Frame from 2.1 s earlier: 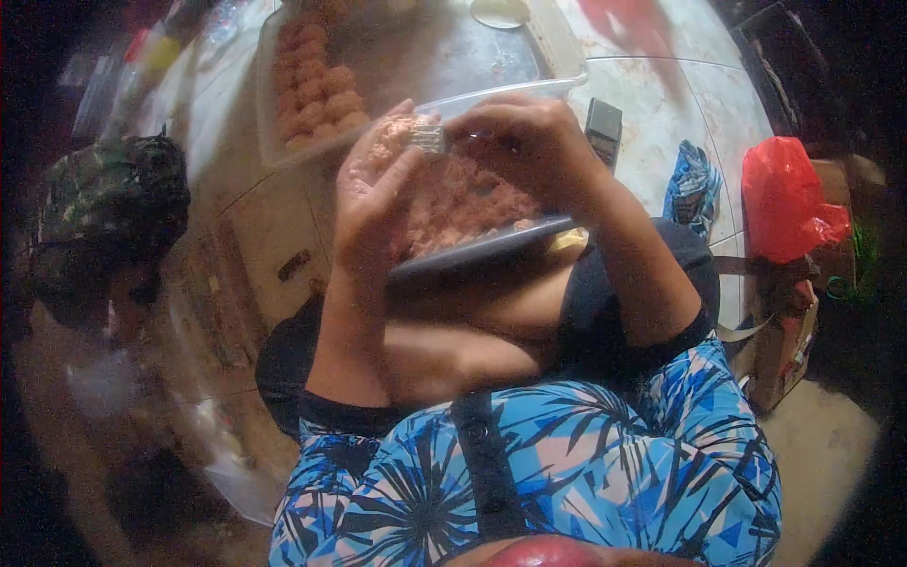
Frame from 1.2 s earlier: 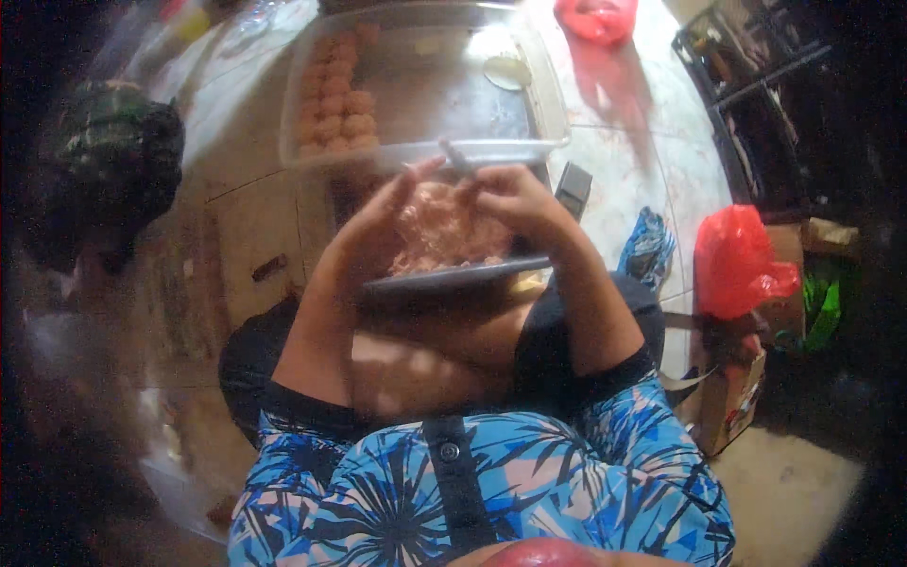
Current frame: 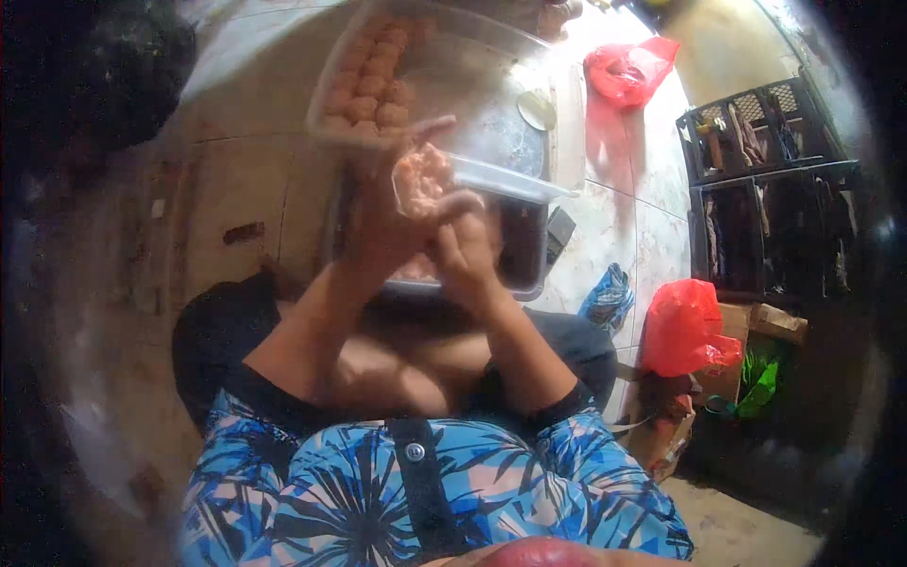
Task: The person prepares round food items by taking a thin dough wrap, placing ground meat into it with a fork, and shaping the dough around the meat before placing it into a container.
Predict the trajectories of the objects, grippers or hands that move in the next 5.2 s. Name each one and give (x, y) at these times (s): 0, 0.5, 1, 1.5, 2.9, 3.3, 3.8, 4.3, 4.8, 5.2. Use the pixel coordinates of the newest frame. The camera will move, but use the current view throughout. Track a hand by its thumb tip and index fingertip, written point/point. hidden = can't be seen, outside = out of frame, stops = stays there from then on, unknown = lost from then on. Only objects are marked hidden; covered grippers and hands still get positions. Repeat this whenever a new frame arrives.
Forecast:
metal fork: hidden (455, 193) hidden hidden (467, 201) (478, 201) (460, 199) (477, 194) (494, 180) (481, 188)
meat-filled dumpling: (422, 181) (421, 167) (435, 193) (400, 176) (415, 195) (433, 178) (427, 188) (415, 179) (415, 180) (430, 169)
left hand: (468, 202)/(433, 124) (474, 193)/(392, 109) (477, 209)/(399, 91) (462, 195)/(384, 90) (459, 206)/(436, 183) (473, 207)/(410, 110) (461, 207)/(445, 192) (456, 188)/(442, 154) (465, 194)/(448, 172) (465, 203)/(423, 107)
right hand: (445, 218)/(428, 204) (447, 215)/(429, 197) (451, 220)/(440, 213) (429, 230)/(427, 219) (485, 214)/(488, 196) (484, 211)/(480, 200) (472, 213)/(479, 195) (489, 207)/(492, 195) (502, 194)/(507, 182) (491, 202)/(489, 188)

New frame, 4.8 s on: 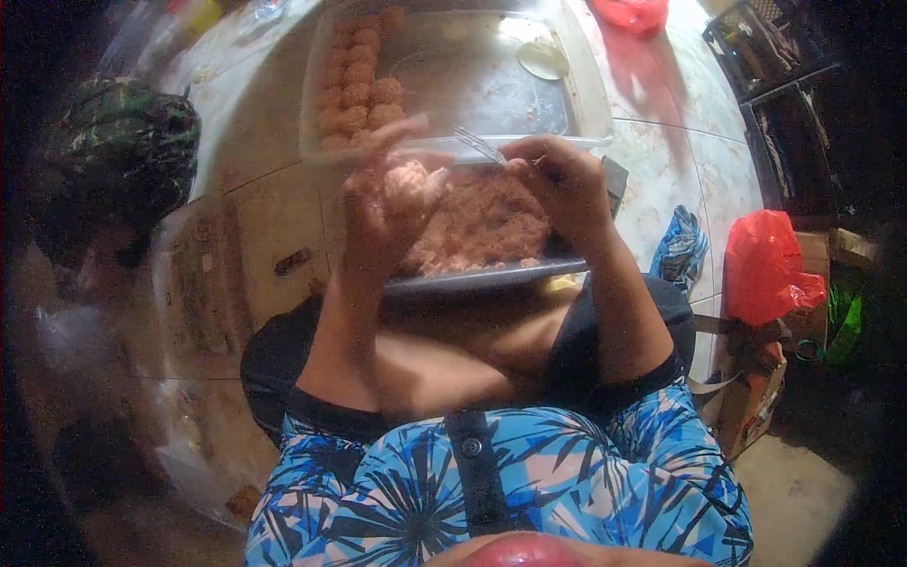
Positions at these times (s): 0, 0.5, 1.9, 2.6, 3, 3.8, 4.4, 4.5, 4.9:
metal fork: (495, 155) (485, 167) (517, 138) (469, 171) (446, 188) (456, 186) (455, 177) (453, 178) (442, 180)
meat-filled dumpling: (407, 184) (422, 167) (410, 170) (403, 175) (405, 177) (412, 183) (414, 176) stops
left hand: (461, 182)/(440, 164) (468, 189)/(394, 108) (457, 180)/(422, 121) (448, 173)/(431, 157) (451, 182)/(430, 181) (454, 185)/(414, 125) (449, 183)/(428, 160) (455, 179)/(422, 140) (448, 175)/(407, 122)
right hand: (508, 167)/(509, 152) (498, 179)/(494, 165) (534, 158)/(532, 141) (547, 195)/(545, 183) (480, 205)/(465, 185) (474, 202)/(474, 181) (483, 191)/(475, 174) (482, 190)/(477, 173) (471, 203)/(462, 180)

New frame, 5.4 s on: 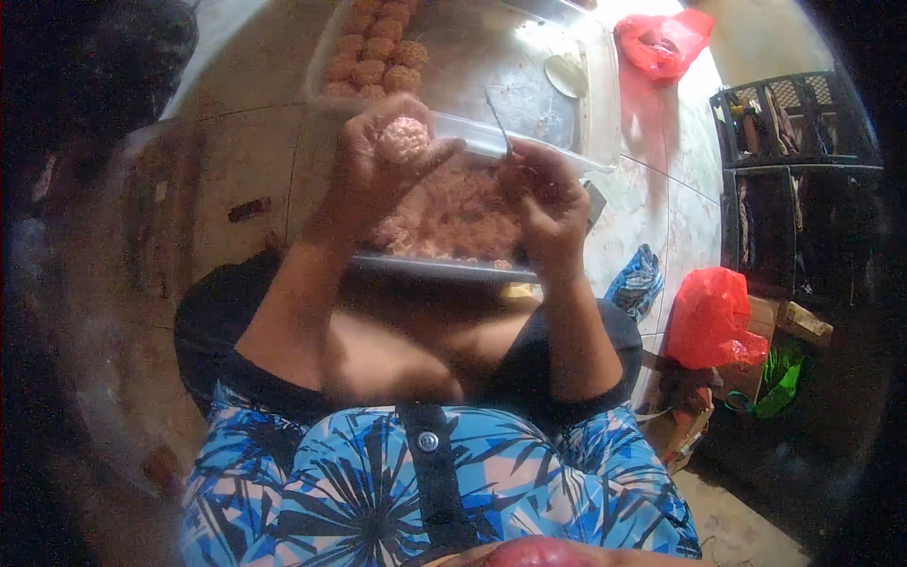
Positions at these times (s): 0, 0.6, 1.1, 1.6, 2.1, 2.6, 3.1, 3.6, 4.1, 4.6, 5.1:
metal fork: (505, 136) (462, 167) (501, 156) hidden hidden hidden hidden hidden (571, 240) (539, 229) (505, 219)
meat-filled dumpling: (404, 139) (419, 147) (420, 153) (447, 147) (436, 36) (395, 39) (429, 48) (470, 63) stops
round dough wrapper: (565, 75) (565, 75) (565, 75) (565, 75) (565, 75) (565, 75) (565, 75) (565, 75) (560, 110) (492, 155) (432, 121)
left hand: (454, 163)/(431, 119) (452, 171)/(441, 137) (476, 178)/(450, 96) (487, 212)/(434, 65) (314, 49)/(258, 22) (306, 70)/(259, 34) (372, 95)/(353, 67) (398, 125)/(403, 98) (466, 132)/(457, 99) (472, 146)/(469, 144) (418, 98)/(416, 86)
right hand: (505, 177)/(514, 144) (488, 185)/(485, 165) (524, 188)/(523, 171) (446, 179)/(467, 96) (435, 44)/(444, 2) (397, 45)/(390, 9) (457, 36)/(449, 10) (576, 71)/(575, 65) (568, 116)/(558, 114) (532, 230)/(526, 219) (528, 230)/(518, 221)

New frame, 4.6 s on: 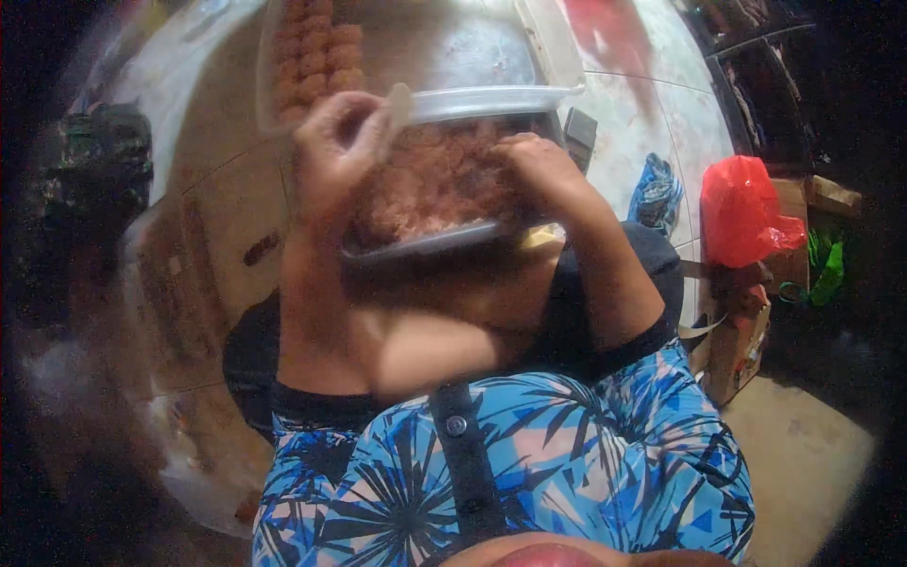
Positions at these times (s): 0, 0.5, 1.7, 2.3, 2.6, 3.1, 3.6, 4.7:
metal fork: (505, 164) (468, 168) (391, 200) (433, 128) (435, 127) (425, 158) (446, 110) hidden
round dough wrapper: (395, 111) (334, 108) (298, 117) (405, 121) (408, 131) (395, 126) (411, 135) (308, 116)
left hand: (386, 111)/(384, 111) (311, 94)/(313, 84) (251, 113)/(278, 92) (369, 106)/(387, 92) (325, 97)/(401, 87) (305, 103)/(390, 87) (325, 102)/(404, 90) (224, 129)/(289, 80)
right hand: (505, 168)/(496, 159) (500, 169)/(487, 164) (406, 208)/(400, 195) (457, 134)/(455, 120) (462, 130)/(461, 116) (458, 155)/(454, 141) (477, 118)/(477, 104) (474, 182)/(477, 171)

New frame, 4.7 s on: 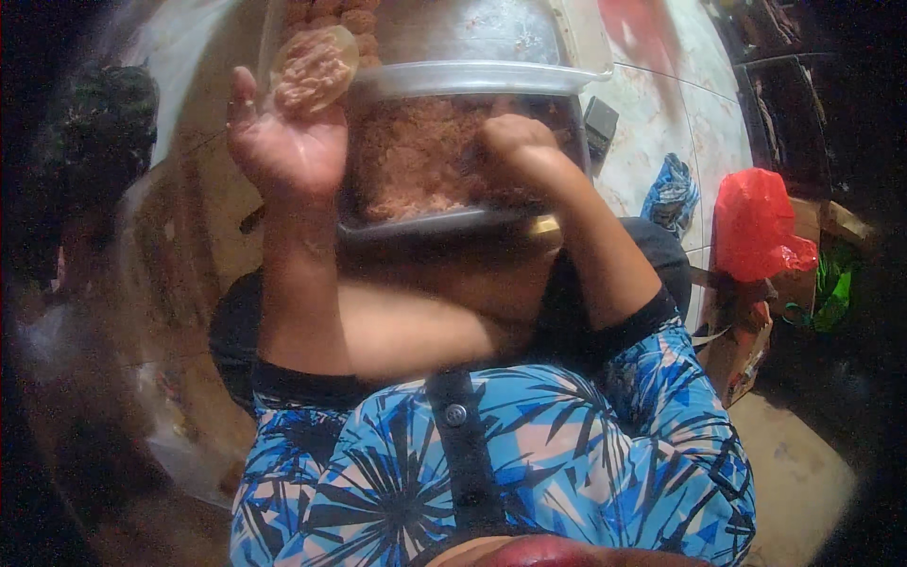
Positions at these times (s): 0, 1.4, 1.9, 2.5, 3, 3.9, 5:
metal fork: hidden (451, 105) (482, 77) (543, 51) (558, 31) hidden (472, 95)
round dough wrapper: (315, 71) (403, 89) (424, 118) (439, 130) (465, 71) (391, 103) (378, 98)
left hand: (225, 83)/(299, 35) (398, 77)/(409, 51) (320, 60)/(431, 76) (305, 59)/(444, 67) (408, 126)/(400, 28) (460, 106)/(413, 49) (468, 117)/(310, 32)
right hand: (489, 160)/(493, 150) (477, 123)/(474, 111) (502, 94)/(499, 85) (504, 92)/(486, 82) (525, 68)/(498, 65) (440, 141)/(421, 135) (450, 139)/(433, 103)

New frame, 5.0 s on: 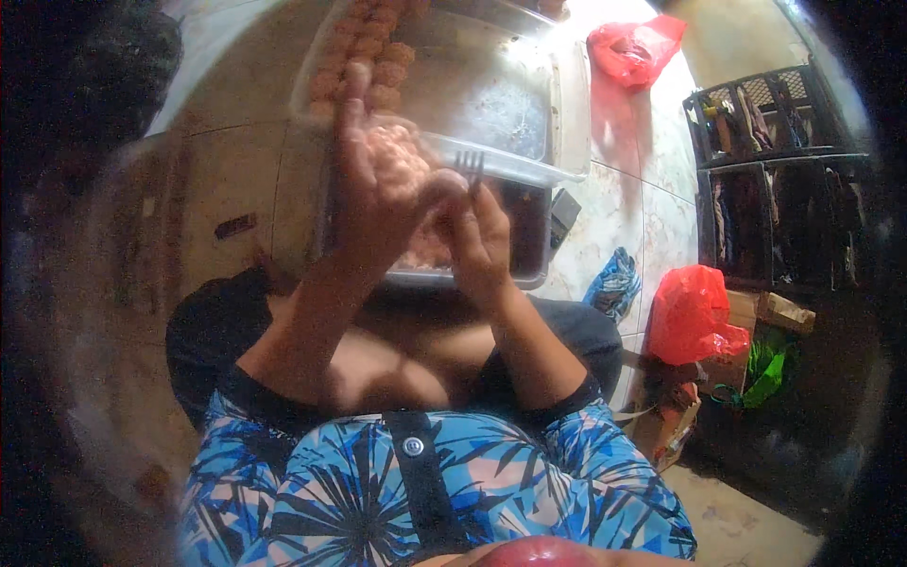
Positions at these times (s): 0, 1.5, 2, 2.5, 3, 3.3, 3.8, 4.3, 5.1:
metal fork: (469, 176) (469, 165) (465, 170) (481, 158) (433, 179) (460, 167) (475, 155) (453, 178) (434, 183)
left hand: (465, 196)/(362, 80) (439, 185)/(427, 152) (435, 182)/(419, 170) (432, 182)/(396, 95) (440, 186)/(426, 168) (433, 184)/(419, 166) (437, 172)/(428, 106) (432, 176)/(408, 151) (446, 186)/(429, 166)
right hand: (442, 209)/(434, 174) (497, 176)/(505, 159) (476, 191)/(478, 171) (490, 177)/(486, 170) (450, 195)/(459, 172) (471, 185)/(474, 170) (487, 168)/(489, 157) (467, 190)/(470, 172) (454, 204)/(461, 182)

